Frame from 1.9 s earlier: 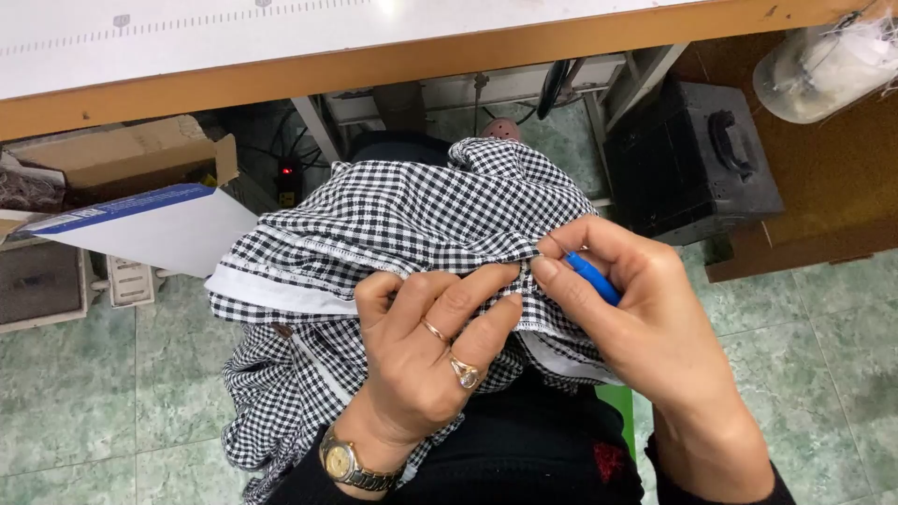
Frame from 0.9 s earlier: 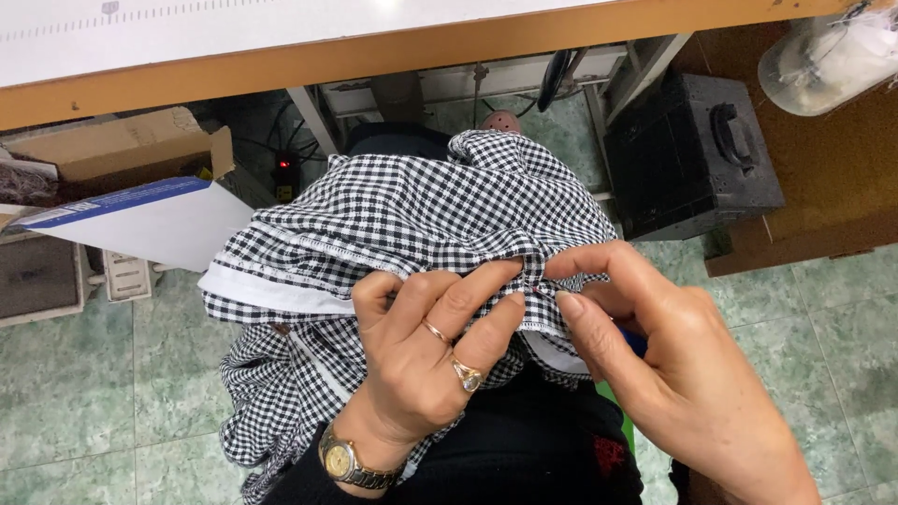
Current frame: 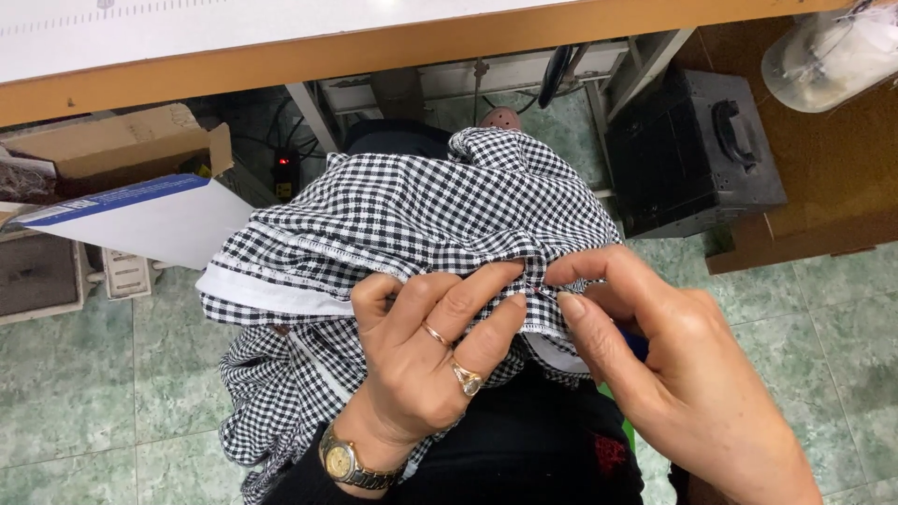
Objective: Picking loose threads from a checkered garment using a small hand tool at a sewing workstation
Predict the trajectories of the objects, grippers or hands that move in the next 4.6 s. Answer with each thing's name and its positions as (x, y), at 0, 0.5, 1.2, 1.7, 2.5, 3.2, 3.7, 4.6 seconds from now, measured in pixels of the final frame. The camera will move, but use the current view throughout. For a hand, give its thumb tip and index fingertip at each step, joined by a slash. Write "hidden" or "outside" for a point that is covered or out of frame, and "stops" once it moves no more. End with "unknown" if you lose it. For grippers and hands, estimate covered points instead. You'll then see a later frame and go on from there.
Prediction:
blue seam ripper: (631, 341) (620, 333) (582, 292) (602, 263) (641, 344) (637, 341) (616, 328) (598, 263)
left hand: (500, 308)/(519, 301) (498, 309)/(517, 303) (493, 294)/(511, 302) (511, 286)/(516, 297) (502, 295)/(516, 300) (498, 294)/(515, 301) (505, 299)/(518, 301) (510, 287)/(512, 297)
right hand: (567, 309)/(550, 285) (557, 302)/(548, 281) (520, 254)/(527, 287) (537, 249)/(556, 273) (570, 311)/(543, 282) (567, 306)/(541, 283) (550, 291)/(537, 282) (535, 246)/(550, 269)

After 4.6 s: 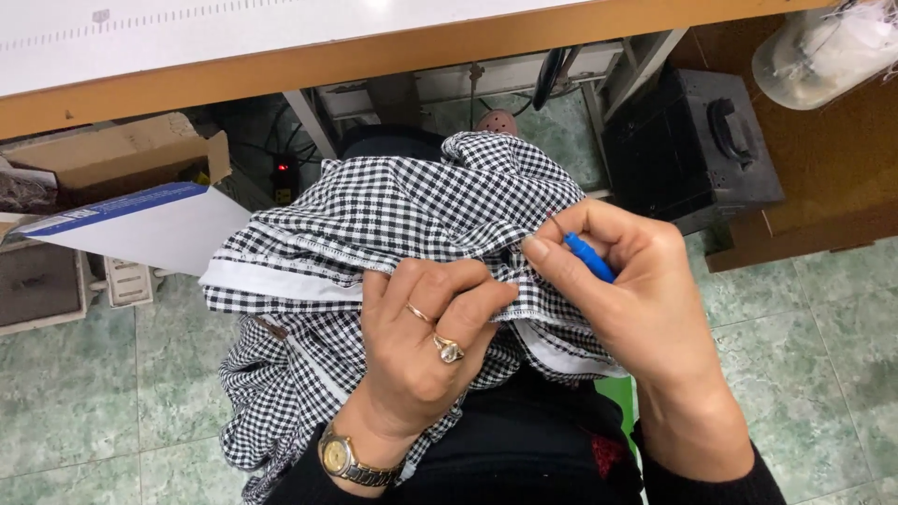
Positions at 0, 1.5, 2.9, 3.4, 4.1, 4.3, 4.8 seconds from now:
blue seam ripper: (588, 257) (604, 312) (644, 340) (642, 340) (626, 330) (595, 319) (609, 266)
left hand: (504, 281)/(506, 290) (503, 289)/(509, 299) (507, 287)/(515, 300) (503, 286)/(516, 298) (507, 290)/(519, 292) (508, 323)/(537, 304) (507, 303)/(518, 307)
right hand: (527, 242)/(542, 264) (533, 275)/(530, 282) (578, 308)/(554, 282) (579, 308)/(553, 285) (561, 298)/(541, 281) (535, 275)/(543, 305) (548, 252)/(564, 275)

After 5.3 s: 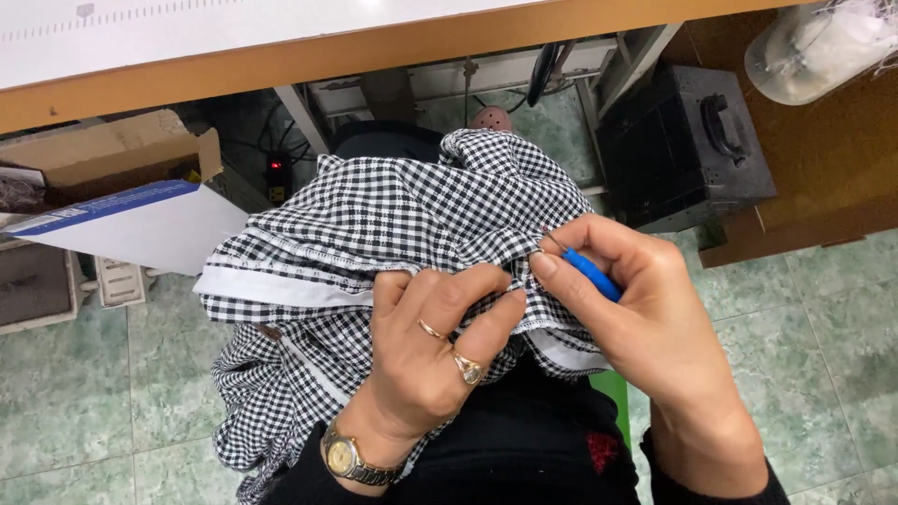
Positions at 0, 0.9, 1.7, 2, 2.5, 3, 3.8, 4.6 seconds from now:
black and white checkered garment: (401, 257) (400, 256) (401, 256) (404, 261) (407, 266) (409, 257) (414, 254) (414, 244)
blue seam ripper: (591, 274) (633, 332) (618, 320) (606, 294) (585, 252) (593, 248) (637, 327) hidden
left hand: (500, 299)/(517, 296) (503, 300)/(518, 299) (499, 299)/(520, 299) (497, 308)/(516, 294) (506, 321)/(522, 310) (513, 296)/(531, 296) (516, 296)/(531, 292) (509, 287)/(531, 281)
right hand: (534, 261)/(540, 268) (569, 303)/(550, 282) (549, 291)/(542, 286) (524, 269)/(544, 294) (523, 251)/(542, 266) (533, 237)/(558, 263) (572, 302)/(539, 279) (598, 265)/(560, 257)

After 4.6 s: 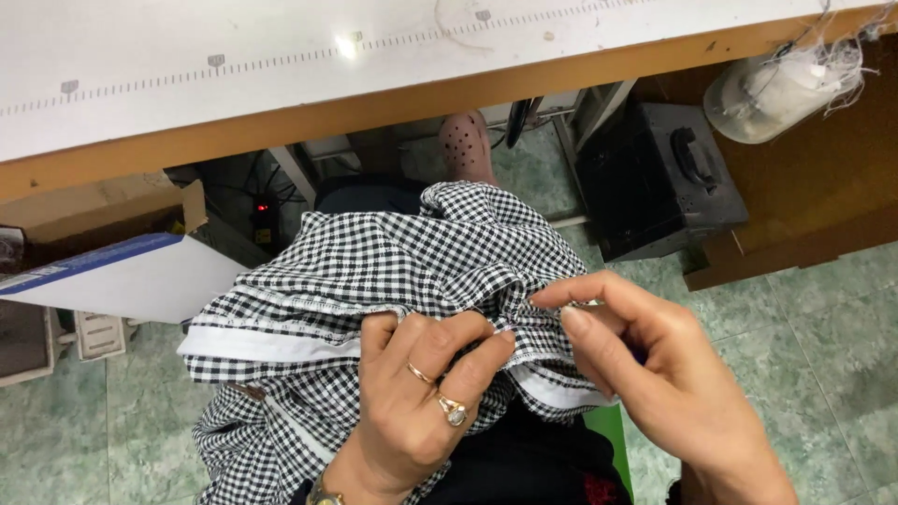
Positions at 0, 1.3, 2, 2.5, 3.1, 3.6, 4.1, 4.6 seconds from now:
black and white checkered garment: (390, 306) (388, 304) (392, 304) (393, 306) (399, 303) (354, 294) (380, 288) (380, 290)
blue seam ripper: hidden hidden (586, 302) (615, 370) (602, 364) (552, 360) (585, 351) (585, 353)
left hand: (483, 348)/(505, 339) (487, 350)/(507, 341) (495, 331)/(507, 331) (486, 341)/(511, 339) (501, 349)/(517, 338) (443, 352)/(467, 339) (521, 345)/(510, 337) (522, 346)/(507, 341)
right hand: (569, 318)/(534, 309) (550, 303)/(527, 324) (528, 292)/(541, 310) (553, 345)/(539, 318) (545, 338)/(533, 319) (496, 336)/(489, 320) (532, 330)/(530, 320) (530, 331)/(528, 322)

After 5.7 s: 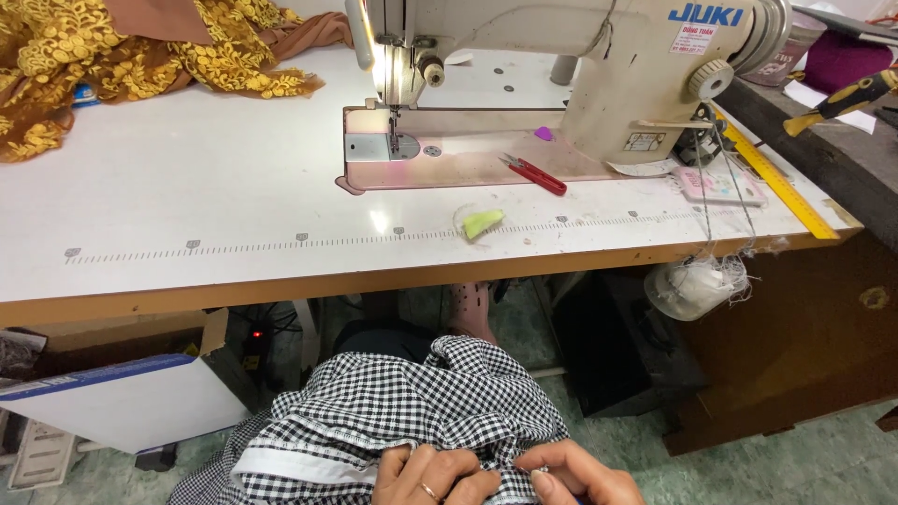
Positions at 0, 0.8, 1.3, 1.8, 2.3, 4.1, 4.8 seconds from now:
blue seam ripper: hidden (569, 483) (558, 478) (579, 375) (505, 199) (597, 221) (601, 255)
pale green fruit slice: (481, 223) (481, 223) (481, 223) (481, 223) (481, 223) (584, 247) (578, 244)
right hand: (533, 476)/(517, 473) (529, 465)/(538, 482) (520, 467)/(532, 483) (532, 373)/(537, 386) (499, 233)/(489, 209) (595, 243)/(564, 233) (585, 238)/(576, 238)

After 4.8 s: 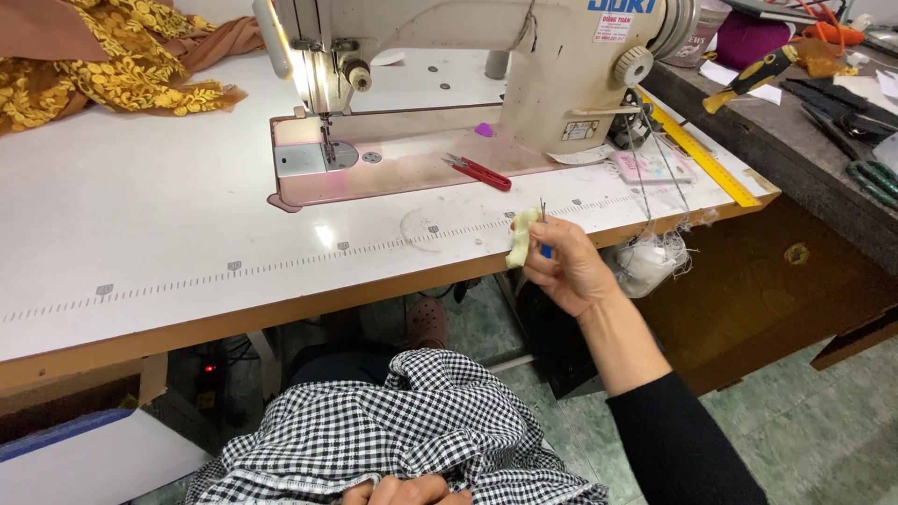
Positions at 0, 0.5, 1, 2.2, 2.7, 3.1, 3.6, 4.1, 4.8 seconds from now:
black and white checkered garment: hidden (390, 438) (389, 438) (380, 468) (378, 459) stops
blue seam ripper: (546, 245) (588, 167) (595, 207) (529, 445) (575, 493) (557, 502) (553, 501) (503, 471) (517, 459)
pale green fruit slice: (521, 238) (567, 177) (560, 190) hidden hidden hidden hidden hidden hidden
right hand: (529, 231)/(520, 231) (573, 190)/(589, 189) (555, 213)/(565, 238) (480, 448)/(501, 465) (522, 472)/(494, 438) (510, 485)/(492, 453) (505, 483)/(487, 459) (505, 463)/(484, 459) (470, 443)/(489, 467)

